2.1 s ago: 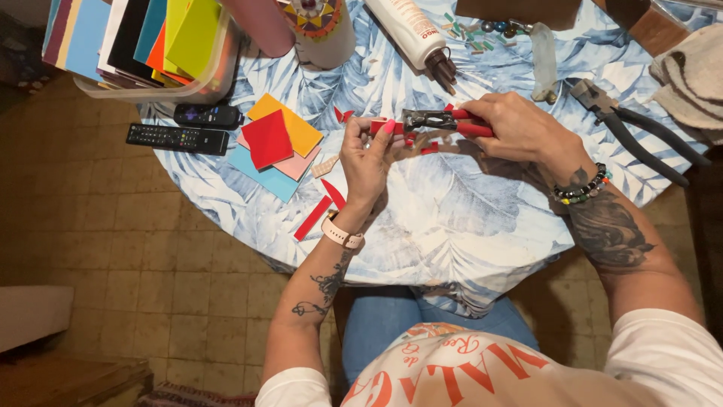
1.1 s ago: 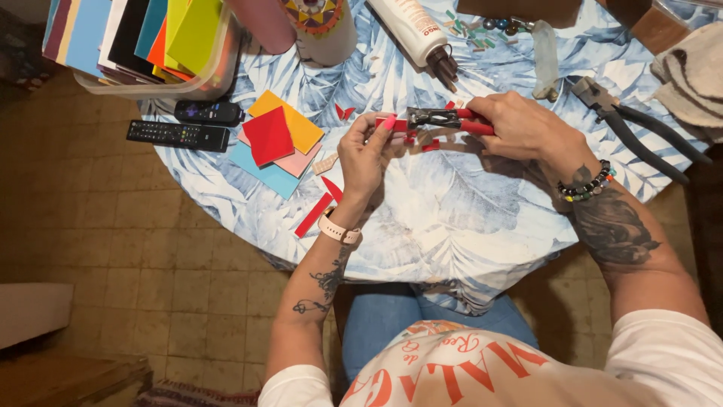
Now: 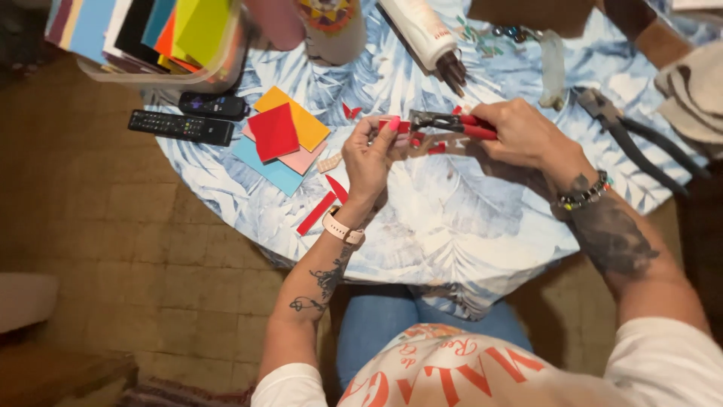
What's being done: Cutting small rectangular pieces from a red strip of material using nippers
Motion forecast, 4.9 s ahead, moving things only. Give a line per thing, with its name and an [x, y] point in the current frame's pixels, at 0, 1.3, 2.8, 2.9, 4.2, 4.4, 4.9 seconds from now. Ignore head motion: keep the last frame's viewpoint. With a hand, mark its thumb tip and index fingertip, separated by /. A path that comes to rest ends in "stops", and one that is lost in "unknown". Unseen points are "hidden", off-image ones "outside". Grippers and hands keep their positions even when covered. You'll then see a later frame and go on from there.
right hand: [477, 142]/[473, 128] [482, 141]/[471, 112] [487, 143]/[477, 125] [487, 143]/[477, 125] [484, 141]/[471, 112] stops

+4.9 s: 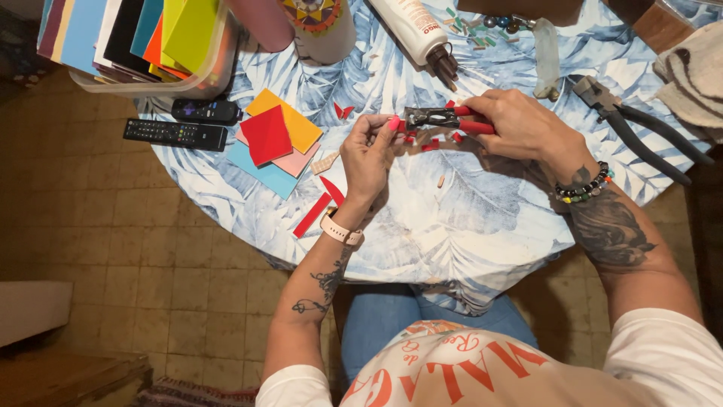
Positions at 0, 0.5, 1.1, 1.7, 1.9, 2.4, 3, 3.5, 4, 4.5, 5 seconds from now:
red-handled tile nippers: [445, 118] [448, 121] [448, 122] [455, 107] [452, 110] [449, 118] stops
left hand: [392, 120]/[393, 116] [395, 122]/[396, 121] [394, 124]/[396, 123] [390, 121]/[395, 116] [395, 121]/[394, 116] [399, 121]/[398, 118] [398, 121]/[399, 120] [398, 122]/[405, 129] stops
right hand: [477, 137]/[462, 109] [481, 136]/[471, 117] [480, 139]/[473, 118] [482, 127]/[475, 102] [479, 130]/[471, 105] [476, 136]/[467, 110] [478, 137]/[469, 113] stops

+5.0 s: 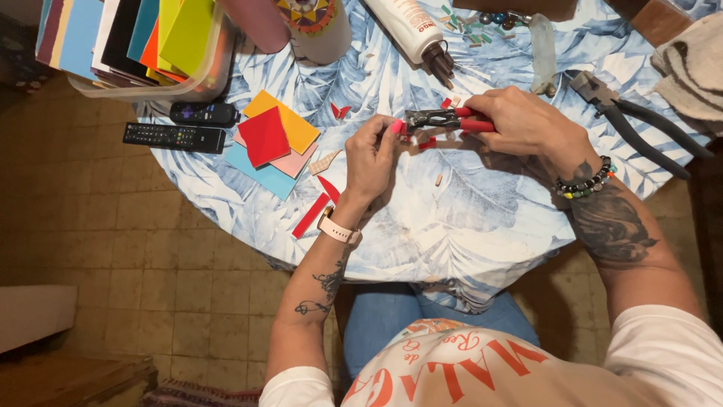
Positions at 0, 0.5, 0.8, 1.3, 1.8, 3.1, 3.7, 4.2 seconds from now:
short red tile strip: [402, 128] [401, 133] [396, 132] [394, 126] [393, 122] [383, 122] [389, 120] [401, 131]
left hand: [396, 121]/[402, 130] [398, 129]/[396, 140] [392, 129]/[392, 142] [390, 126]/[393, 135] [390, 127]/[396, 131] [377, 117]/[390, 129] [387, 119]/[383, 122] [394, 123]/[394, 117]
right hand: [479, 137]/[466, 113] [477, 139]/[470, 117] [472, 138]/[469, 120] [471, 125]/[471, 104] [482, 129]/[473, 103] [479, 128]/[469, 99] [478, 131]/[467, 102] [476, 132]/[466, 105]

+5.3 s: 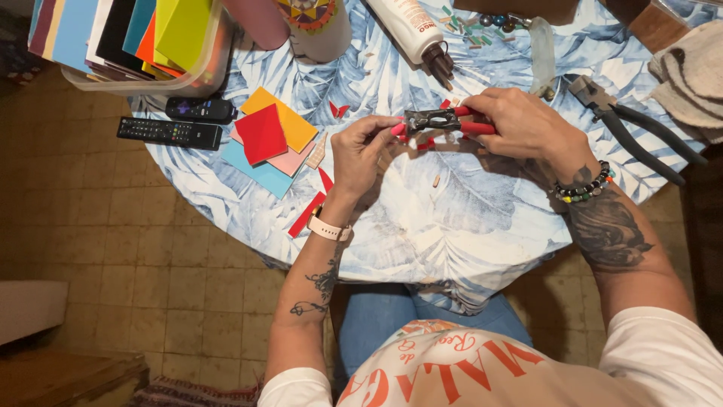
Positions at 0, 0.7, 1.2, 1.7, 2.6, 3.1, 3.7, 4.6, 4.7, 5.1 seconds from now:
red-handled tile nippers: [446, 120] [447, 121] [443, 119] [447, 121] [445, 119] [445, 120] [446, 117] [529, 67] [550, 83] [572, 137]
left hand: [400, 124]/[399, 118] [389, 120]/[399, 129] [399, 124]/[399, 138] [396, 121]/[401, 141] [400, 121]/[400, 136] [401, 125]/[401, 138] [398, 124]/[398, 137] [429, 123]/[417, 127] [434, 127]/[419, 127] [452, 171]/[447, 157]
right hand: [477, 139]/[463, 107] [480, 138]/[469, 117] [478, 139]/[465, 110] [480, 138]/[470, 115] [478, 137]/[468, 115] [479, 137]/[471, 114] [472, 129]/[472, 111] [514, 100]/[514, 98] [520, 119]/[515, 118] [539, 154]/[521, 151]

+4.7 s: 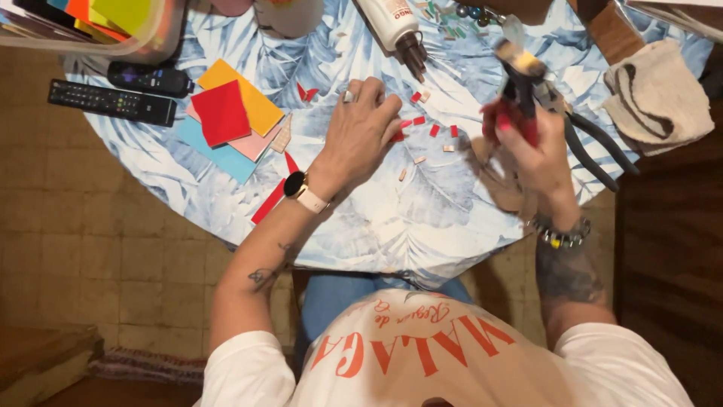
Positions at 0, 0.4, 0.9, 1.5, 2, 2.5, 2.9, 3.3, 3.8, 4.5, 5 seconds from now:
red-handled tile nippers: [520, 93] [533, 146] [520, 145] [480, 138] [474, 138] [503, 129] [499, 129] [510, 129] [482, 76] [436, 99] [435, 109]
long red tile strip: [270, 202] [270, 202] [270, 202] [269, 200] [279, 197] [311, 191] [366, 164] [364, 166] [381, 139] [360, 116] [361, 119]
left hand: [406, 123]/[391, 121] [420, 165]/[417, 152] [291, 80]/[290, 81] [247, 211]/[238, 201] [263, 210]/[250, 211] [301, 202]/[301, 192] [358, 175]/[363, 169] [359, 176]/[366, 167] [369, 158]/[377, 136] [366, 118]/[365, 107] [370, 119]/[369, 111]
right hand: [489, 126]/[483, 123] [502, 160]/[486, 153] [491, 163]/[481, 157] [462, 163]/[462, 153] [455, 165]/[459, 153] [470, 163]/[468, 153] [466, 169]/[467, 156] [476, 167]/[473, 155] [472, 108]/[467, 107] [468, 121]/[458, 88] [464, 128]/[453, 96]

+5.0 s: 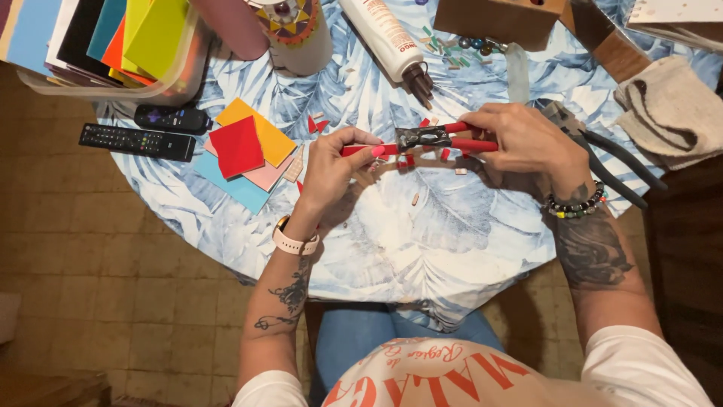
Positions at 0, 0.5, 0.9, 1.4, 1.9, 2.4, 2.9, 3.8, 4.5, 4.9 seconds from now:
red-handled tile nippers: [443, 137] [442, 138] [443, 141] [444, 133] [444, 134] [443, 134] [437, 131] [441, 122] [436, 130] [436, 131]
long red tile strip: [371, 150] [371, 150] [369, 147] [368, 137] stops
left hand: [379, 149]/[377, 141] [381, 149]/[378, 142] [381, 144]/[373, 126] [377, 131]/[376, 126] [382, 129]/[379, 126] [381, 128]/[379, 125] [375, 130]/[373, 127] stops

